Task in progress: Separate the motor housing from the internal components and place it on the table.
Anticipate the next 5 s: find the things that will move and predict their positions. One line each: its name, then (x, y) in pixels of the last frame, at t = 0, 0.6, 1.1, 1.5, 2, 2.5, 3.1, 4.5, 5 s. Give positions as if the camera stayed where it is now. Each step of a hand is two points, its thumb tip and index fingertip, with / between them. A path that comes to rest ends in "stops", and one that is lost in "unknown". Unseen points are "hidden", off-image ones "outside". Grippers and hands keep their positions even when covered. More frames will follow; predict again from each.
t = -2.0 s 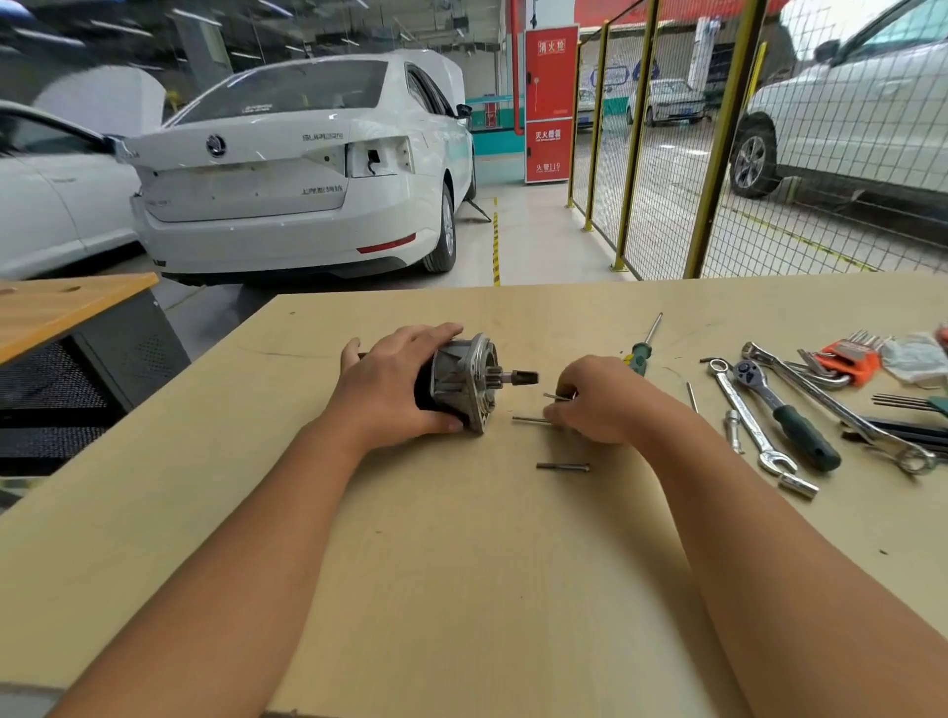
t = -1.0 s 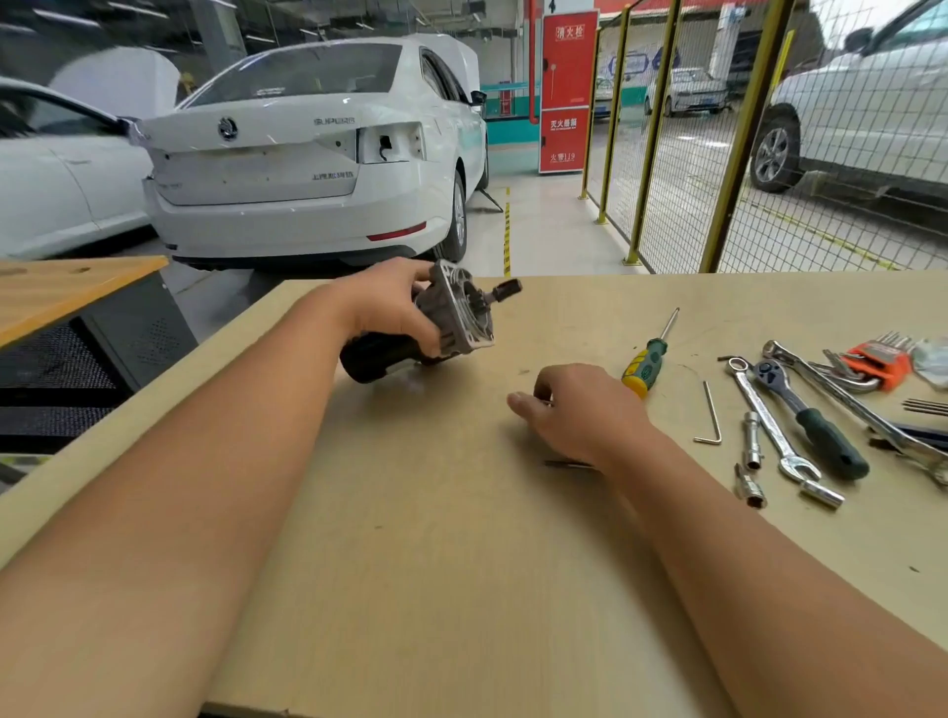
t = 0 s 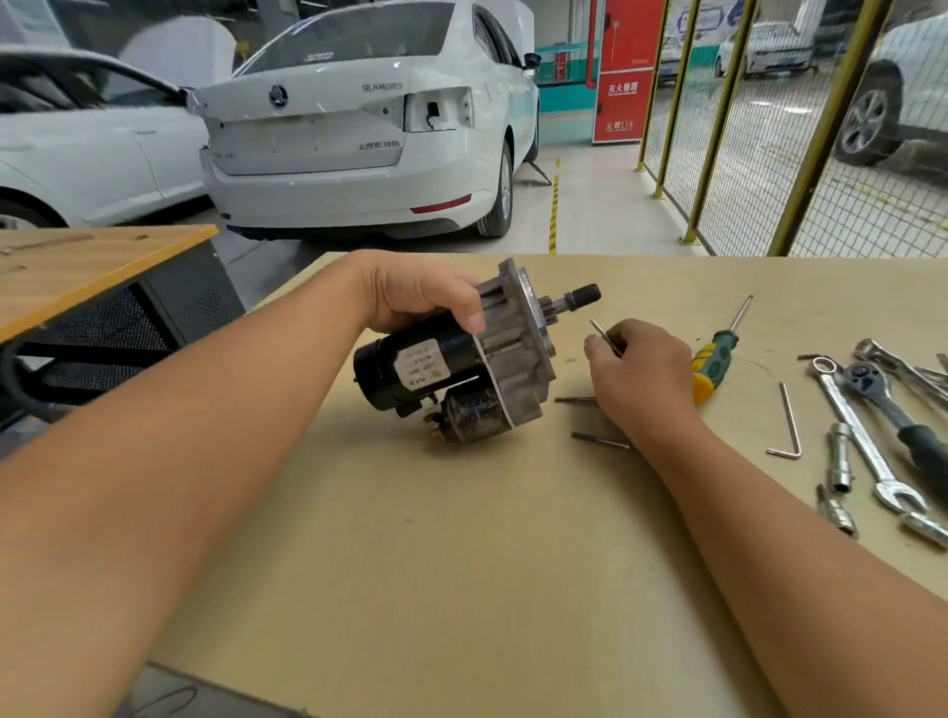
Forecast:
starter motor with black body and silver housing: (464, 360) (467, 367) (477, 396) (463, 390) (469, 401) (468, 404) (465, 406) (449, 387) (456, 386)
silver L-shaped hex key: (610, 342) (621, 322) (610, 289) (559, 379) (541, 405) (535, 402) (532, 393) (575, 375) (564, 377)
left hand: (487, 345)/(502, 340) (498, 372)/(502, 348) (497, 387)/(535, 360) (469, 363)/(500, 329) (483, 369)/(504, 333) (485, 374)/(494, 345) (489, 375)/(497, 346) (515, 367)/(522, 369) (471, 346)/(469, 332)
right hand: (600, 331)/(603, 357) (618, 318)/(611, 341) (619, 291)/(607, 320) (567, 377)/(573, 389) (550, 398)/(552, 409) (546, 393)/(551, 409) (540, 394)/(541, 408) (585, 361)/(598, 409) (577, 349)/(615, 402)

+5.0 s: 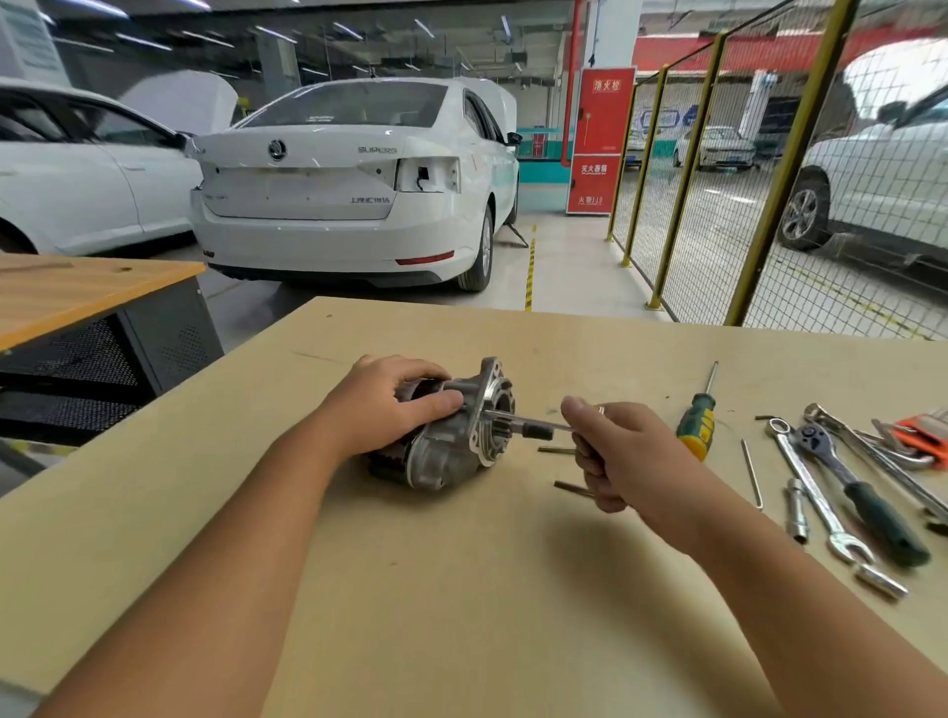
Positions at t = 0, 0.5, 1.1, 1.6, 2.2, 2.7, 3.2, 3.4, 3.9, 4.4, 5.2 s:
starter motor with black body and silver housing: (446, 429) (444, 429) (442, 430) (444, 430) (447, 438) (441, 437) (444, 439) (443, 441) (446, 441) (462, 442) (455, 437)
silver L-shaped hex key: (550, 425) (514, 419) (544, 451) (510, 438) (511, 441) (517, 439) (525, 446) (525, 440) (532, 430) (549, 423) (569, 432)
left hand: (463, 392)/(460, 379) (472, 383)/(467, 357) (505, 423)/(512, 344) (491, 455)/(501, 358) (487, 446)/(507, 365) (518, 435)/(526, 436) (505, 438)/(517, 429) (476, 415)/(487, 366) (477, 414)/(472, 378) (493, 402)/(487, 377) (528, 416)/(533, 427)
right hand: (562, 399)/(596, 450) (552, 394)/(527, 435) (554, 405)/(562, 456) (520, 442)/(524, 470) (522, 446)/(519, 470) (504, 428)/(518, 439) (533, 451)/(553, 486) (543, 441)/(564, 466) (549, 426)/(571, 449) (554, 422)/(557, 439) (578, 457)/(574, 469)

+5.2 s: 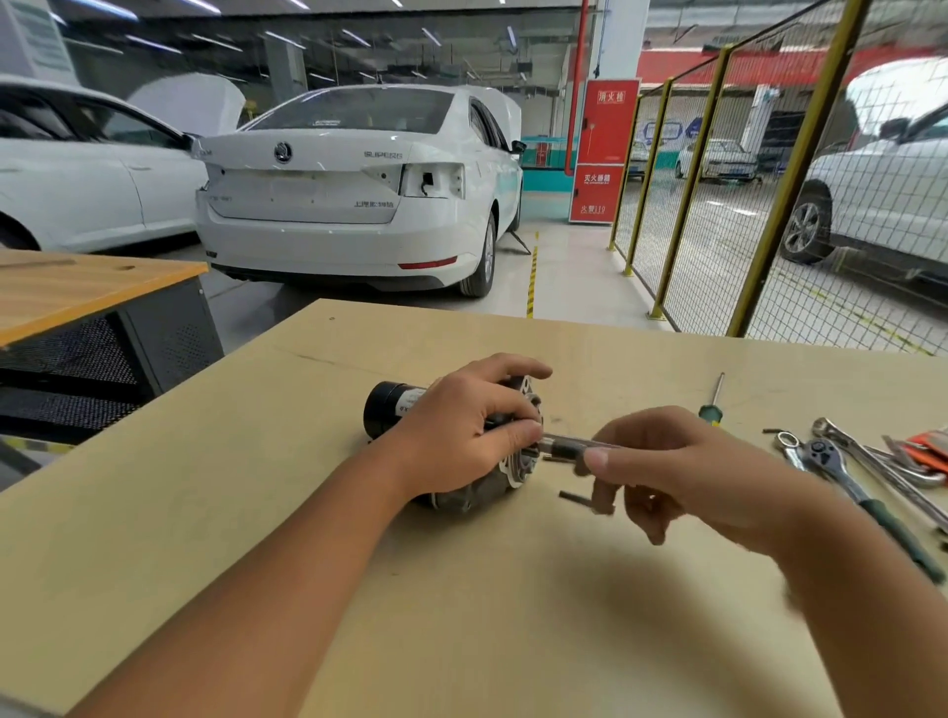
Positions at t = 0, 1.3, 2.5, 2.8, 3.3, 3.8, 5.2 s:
silver L-shaped hex key: (578, 443) (579, 448) (556, 448) stops
left hand: (535, 425)/(539, 436) (527, 415)/(541, 414) (497, 409)/(486, 399) (501, 409)/(491, 402) (500, 409)/(491, 400) (496, 407)/(489, 400) (546, 436)/(548, 440)
right hand: (587, 469)/(582, 481) (603, 453)/(618, 463) (572, 428)/(585, 462) (567, 428)/(578, 455) (558, 446)/(577, 472) (558, 428)/(563, 455) (552, 441)/(559, 449)

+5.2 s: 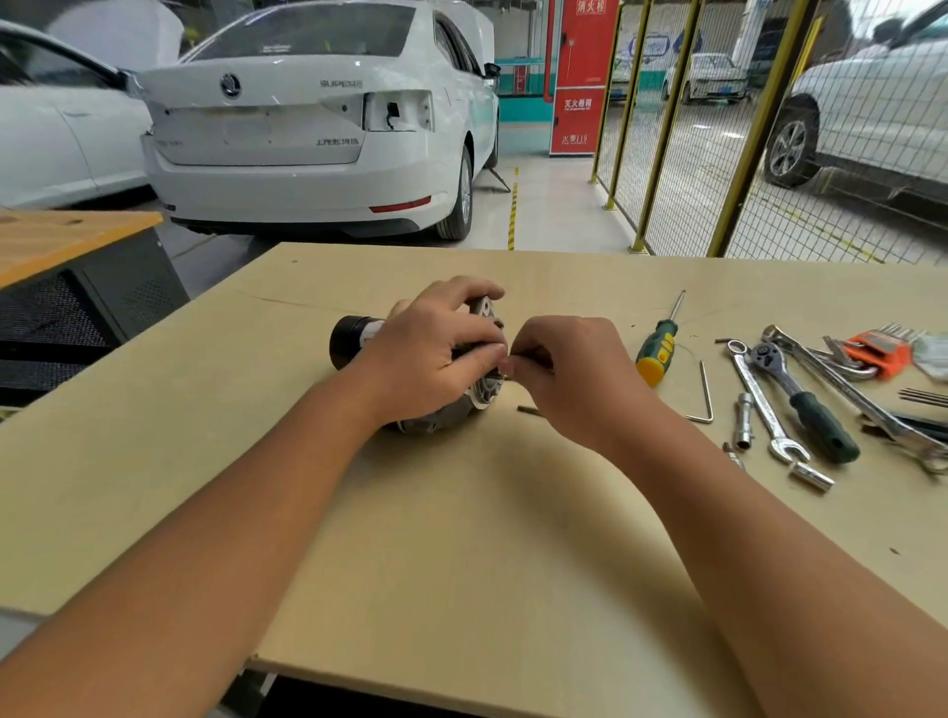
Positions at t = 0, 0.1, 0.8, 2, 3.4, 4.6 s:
silver L-shaped hex key: (505, 360) (504, 364) (538, 352) (519, 346) (516, 363) (502, 361)
left hand: (498, 351)/(503, 357) (496, 351)/(499, 357) (497, 352)/(502, 358) (434, 331)/(431, 327) (446, 343)/(437, 335) (446, 342)/(443, 332)
right hand: (504, 356)/(513, 364) (503, 366)/(518, 373) (546, 351)/(568, 379) (539, 329)/(547, 365) (524, 369)/(533, 371) (511, 357)/(531, 378)

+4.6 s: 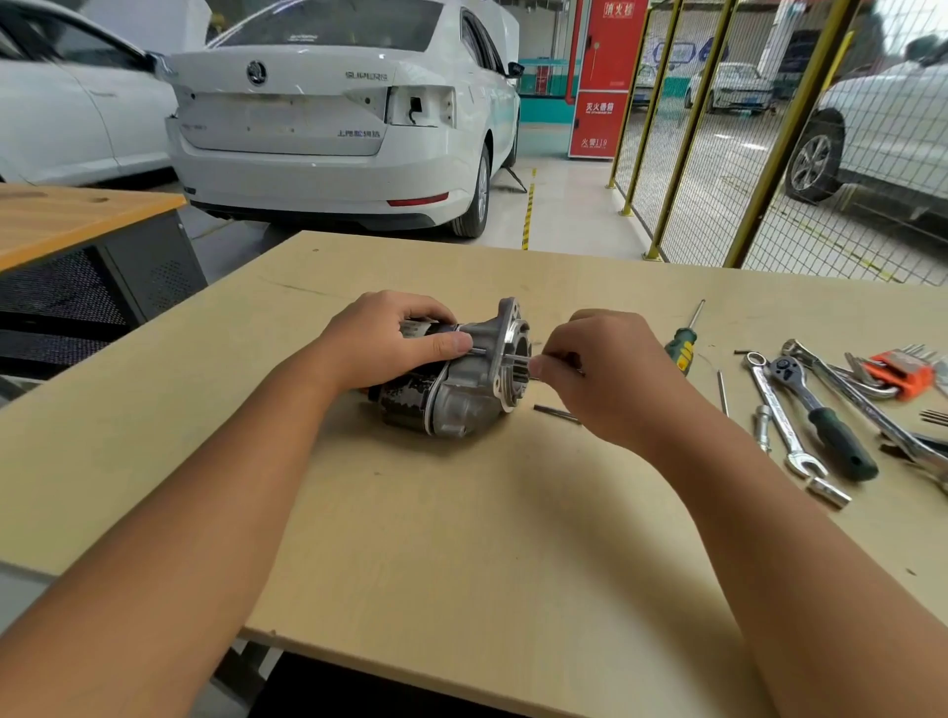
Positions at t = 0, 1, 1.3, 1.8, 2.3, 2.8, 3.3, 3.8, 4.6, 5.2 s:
silver L-shaped hex key: (523, 358) (529, 361) (530, 361) (547, 357) (539, 361) (536, 363) (524, 357) (543, 366) (529, 356) (527, 360)
left hand: (470, 337)/(465, 327) (469, 336)/(464, 325) (469, 336)/(463, 324) (468, 336)/(460, 327) (468, 335)/(462, 325) (468, 336)/(461, 324) (465, 348)/(463, 326) (450, 346)/(455, 324) (458, 351)/(473, 322) (482, 401)/(495, 316)
right hand: (533, 355)/(551, 377) (524, 363)/(540, 367) (535, 354)/(555, 381) (531, 360)/(544, 364) (535, 358)/(547, 362) (538, 362)/(551, 378) (531, 348)/(548, 371) (527, 370)/(537, 372) (537, 349)/(535, 358) (532, 359)/(536, 367)

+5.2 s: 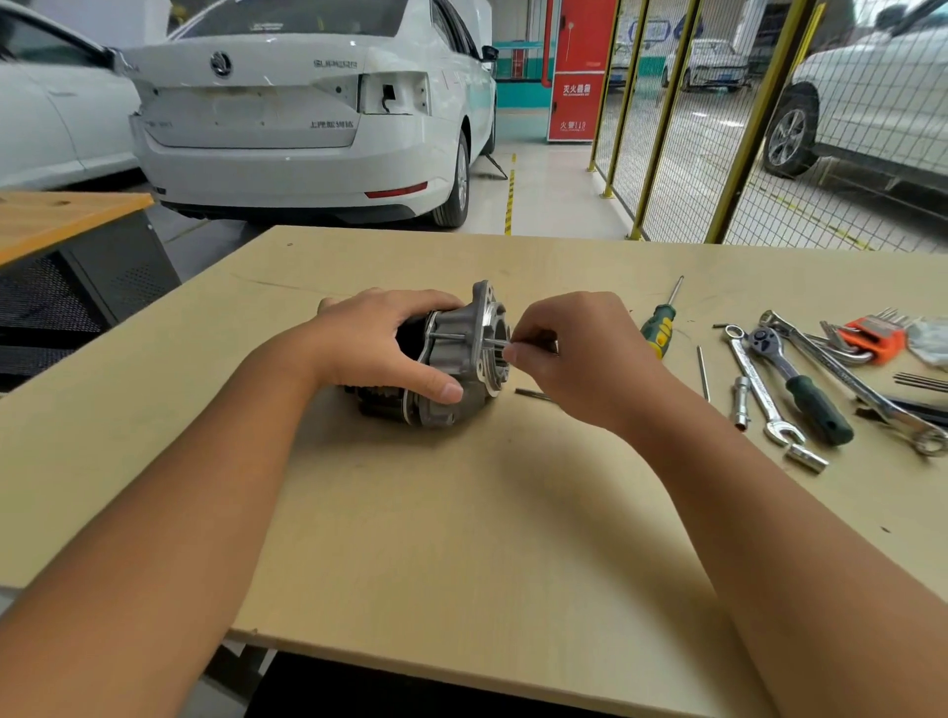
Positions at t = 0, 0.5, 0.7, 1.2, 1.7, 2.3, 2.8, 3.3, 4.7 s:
left hand: (460, 386)/(470, 301) (449, 380)/(465, 305) (439, 379)/(458, 310) (457, 387)/(467, 304) (458, 366)/(464, 306) (456, 317)/(456, 306) (452, 310)/(457, 303) (454, 324)/(456, 304) (452, 314)/(457, 306)
right hand: (510, 342)/(514, 350) (524, 326)/(533, 356) (523, 327)/(536, 350) (510, 341)/(524, 353) (513, 329)/(528, 338) (512, 342)/(525, 343) (511, 354)/(524, 354) (519, 336)/(537, 360) (534, 328)/(532, 345)

